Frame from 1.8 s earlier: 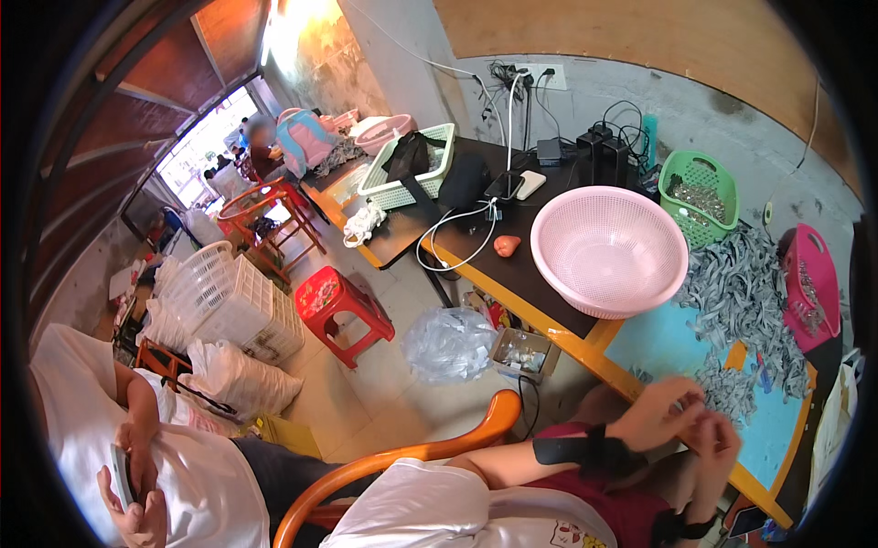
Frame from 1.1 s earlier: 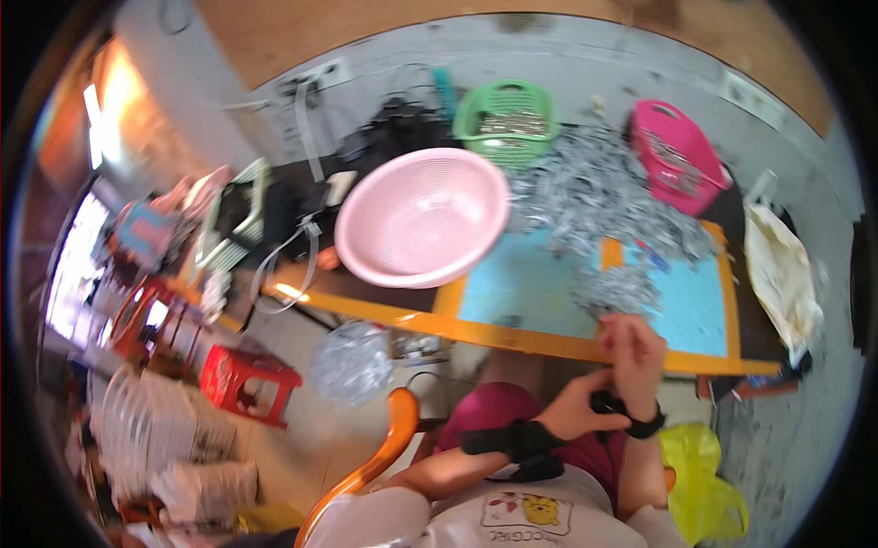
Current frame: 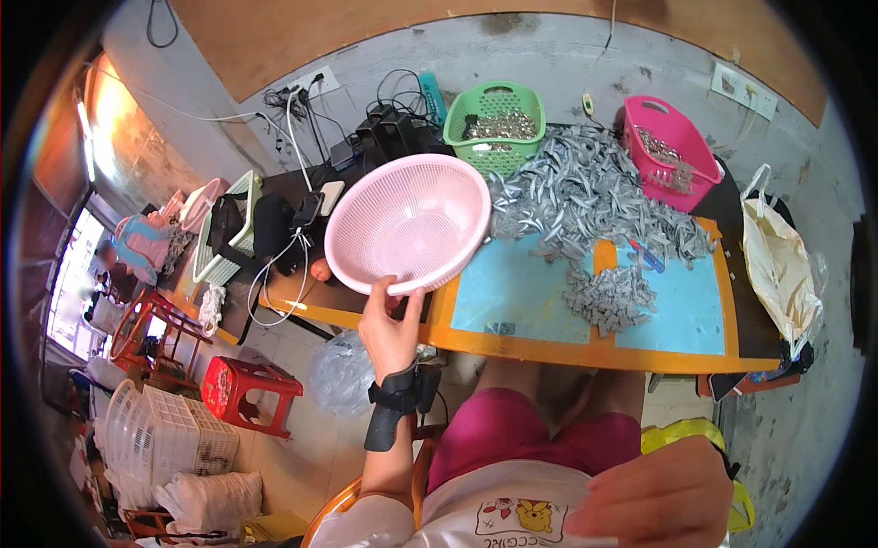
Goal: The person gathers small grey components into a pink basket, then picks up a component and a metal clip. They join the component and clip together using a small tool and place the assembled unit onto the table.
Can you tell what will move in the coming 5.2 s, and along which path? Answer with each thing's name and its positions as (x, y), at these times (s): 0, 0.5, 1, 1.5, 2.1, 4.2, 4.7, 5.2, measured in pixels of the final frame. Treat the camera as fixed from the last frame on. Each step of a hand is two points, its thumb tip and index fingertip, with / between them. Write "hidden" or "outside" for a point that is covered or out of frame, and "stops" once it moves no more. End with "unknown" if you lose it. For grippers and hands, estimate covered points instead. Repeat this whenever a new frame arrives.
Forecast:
round light pink plastic basket: (407, 225) (399, 226) (455, 413) (441, 432) (550, 390) stops
small heap of short grey components: (610, 297) (610, 297) (610, 297) (610, 297) (610, 297) (617, 316) (615, 334) (603, 348)
left hand: (411, 293)/(391, 283) (399, 299)/(383, 273) (509, 492)/(528, 459) (442, 454)/(453, 398) (552, 388)/(569, 337) (604, 344)/(618, 293) (592, 364)/(617, 317) (611, 312)/(610, 262)
right hand: outside (533, 489)/(491, 478) (534, 413)/(520, 370) (512, 446)/(495, 429) (595, 405)/(589, 392) (613, 396)/(604, 384) stops

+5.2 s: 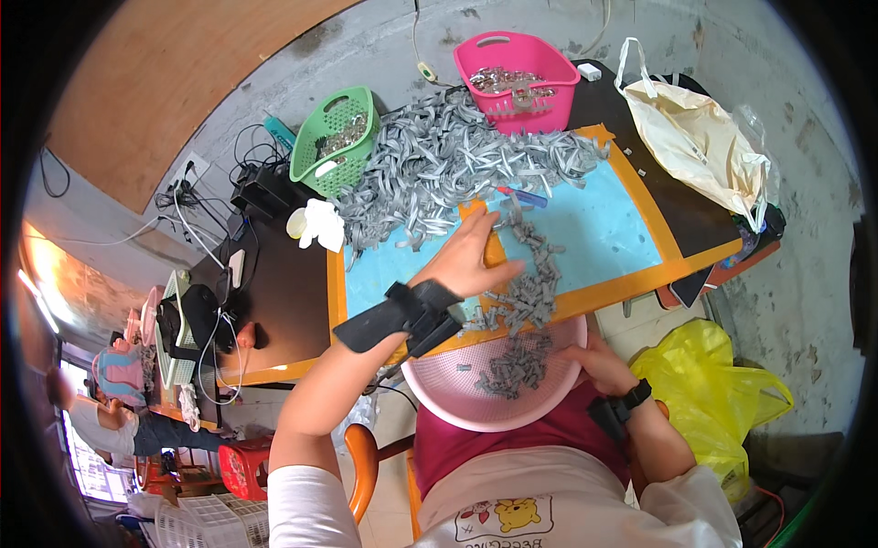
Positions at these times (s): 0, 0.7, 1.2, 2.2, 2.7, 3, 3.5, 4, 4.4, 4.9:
round light pink plastic basket: (494, 370) (495, 375) (492, 369) (492, 374) (494, 370) (502, 378) (499, 383) (502, 383) (502, 384) (553, 356)
small heap of short grey components: (524, 308) (524, 333) (517, 354) (515, 366) (514, 363) (516, 369) (510, 372) (514, 378) (517, 381) (536, 377)
left hand: (513, 269)/(494, 217) (521, 338)/(531, 289) (520, 263)/(523, 244) (502, 346)/(536, 327) (488, 294)/(509, 274) (475, 383)/(502, 353) (428, 390)/(396, 371) (441, 412)/(440, 384) (446, 416)/(442, 379) (470, 403)/(454, 367)
right hand: (562, 349)/(552, 341) (562, 352)/(553, 340) (561, 352)/(552, 341) (560, 350)/(552, 337) (562, 348)/(554, 337) (562, 357)/(554, 339) (566, 353)/(558, 342) (605, 330)/(620, 299) (619, 313)/(621, 295) (699, 239)/(688, 236)

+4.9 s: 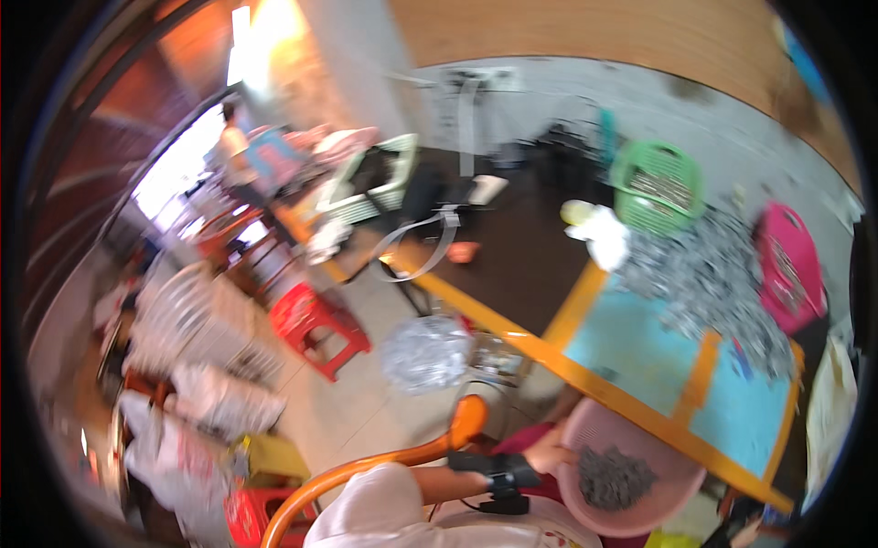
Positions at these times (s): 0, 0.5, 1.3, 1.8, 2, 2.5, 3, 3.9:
round light pink plastic basket: (628, 473) (622, 459) (606, 476) (552, 448) (533, 444) (444, 416) (543, 269) (550, 263)
small heap of short grey components: (613, 478) (608, 475) (592, 492) (531, 468) (514, 444) (462, 385) (522, 270) (528, 266)
left hand: (573, 459)/(585, 423) (573, 457)/(581, 418) (537, 462)/(555, 440) (476, 414)/(485, 403) (470, 401)/(484, 389) (345, 384)/(369, 360) (457, 286)/(470, 288) (459, 460)/(449, 436)
right hand: (771, 479)/(767, 471) (763, 439)/(759, 449) (731, 497)/(737, 509) (733, 530)/(726, 535) (733, 530)/(728, 532) unknown

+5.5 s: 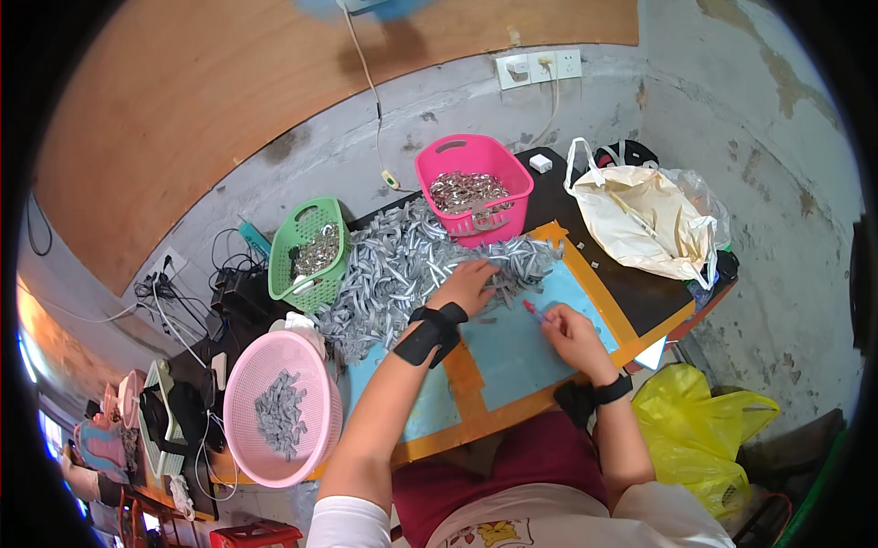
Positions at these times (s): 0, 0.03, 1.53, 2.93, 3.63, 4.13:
small blue and red screwdriver: (536, 312) (542, 311) (658, 317) (606, 378) (534, 315) (625, 141)
left hand: (486, 288)/(494, 269) (490, 291)/(498, 268) (515, 416)/(511, 380) (448, 338)/(447, 315) (427, 295)/(436, 288) (431, 299)/(437, 288)
right hand: (544, 326)/(549, 320) (549, 328)/(553, 323) (657, 323)/(648, 319) (616, 379)/(603, 379) (536, 318)/(533, 308) (629, 148)/(618, 130)

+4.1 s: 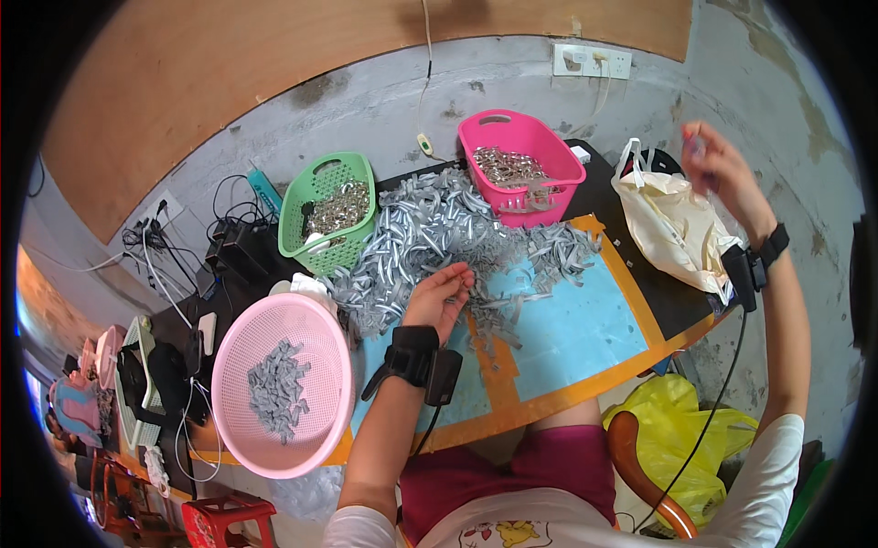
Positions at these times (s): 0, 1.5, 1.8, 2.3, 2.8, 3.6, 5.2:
small blue and red screwdriver: (697, 151) (569, 320) (577, 322) (562, 326) (560, 325) (573, 328) (569, 327)
bunch of small metal clips: (465, 284) (482, 319) (491, 330) stops
left hand: (457, 279)/(464, 267) (480, 301)/(485, 291) (493, 310)/(497, 306) (502, 312)/(508, 309) (494, 313)/(499, 308) (513, 318)/(516, 320) (515, 321)/(515, 321)
right hand: (694, 157)/(684, 138) (541, 333)/(534, 316) (545, 334)/(536, 315) (532, 340)/(526, 330) (533, 337)/(532, 319) (540, 345)/(542, 318) (535, 338)/(537, 322)

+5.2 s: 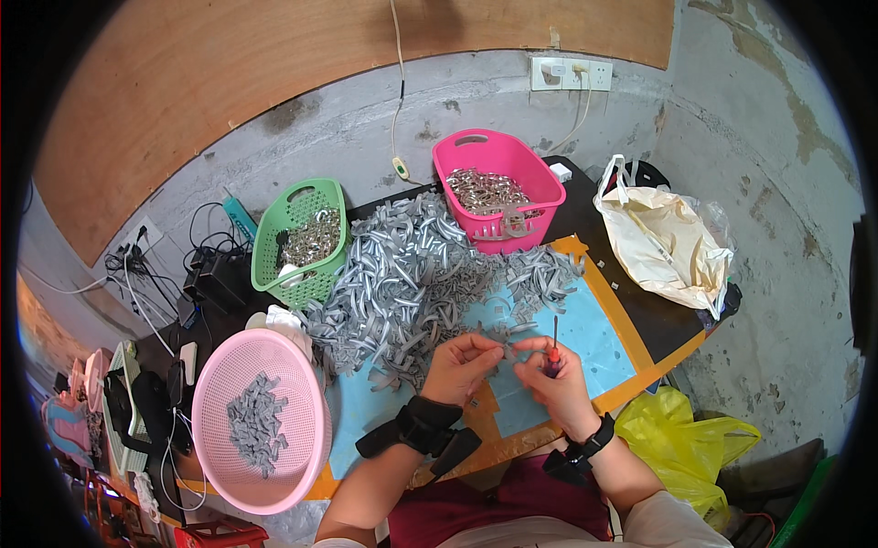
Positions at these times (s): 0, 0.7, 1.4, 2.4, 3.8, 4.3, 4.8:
bunch of small metal clips: (473, 359) (481, 362) (477, 364) (491, 368) stops
left hand: (495, 351)/(496, 351) (506, 363)/(502, 359) (505, 371)/(501, 364) (512, 375)/(509, 357) (516, 371)/(513, 361) stops
right hand: (516, 369)/(518, 353) (522, 361)/(522, 365) (524, 366)/(522, 368) (525, 364)/(526, 365) (530, 360)/(525, 357) (533, 364)/(533, 365) (529, 364)/(527, 360)

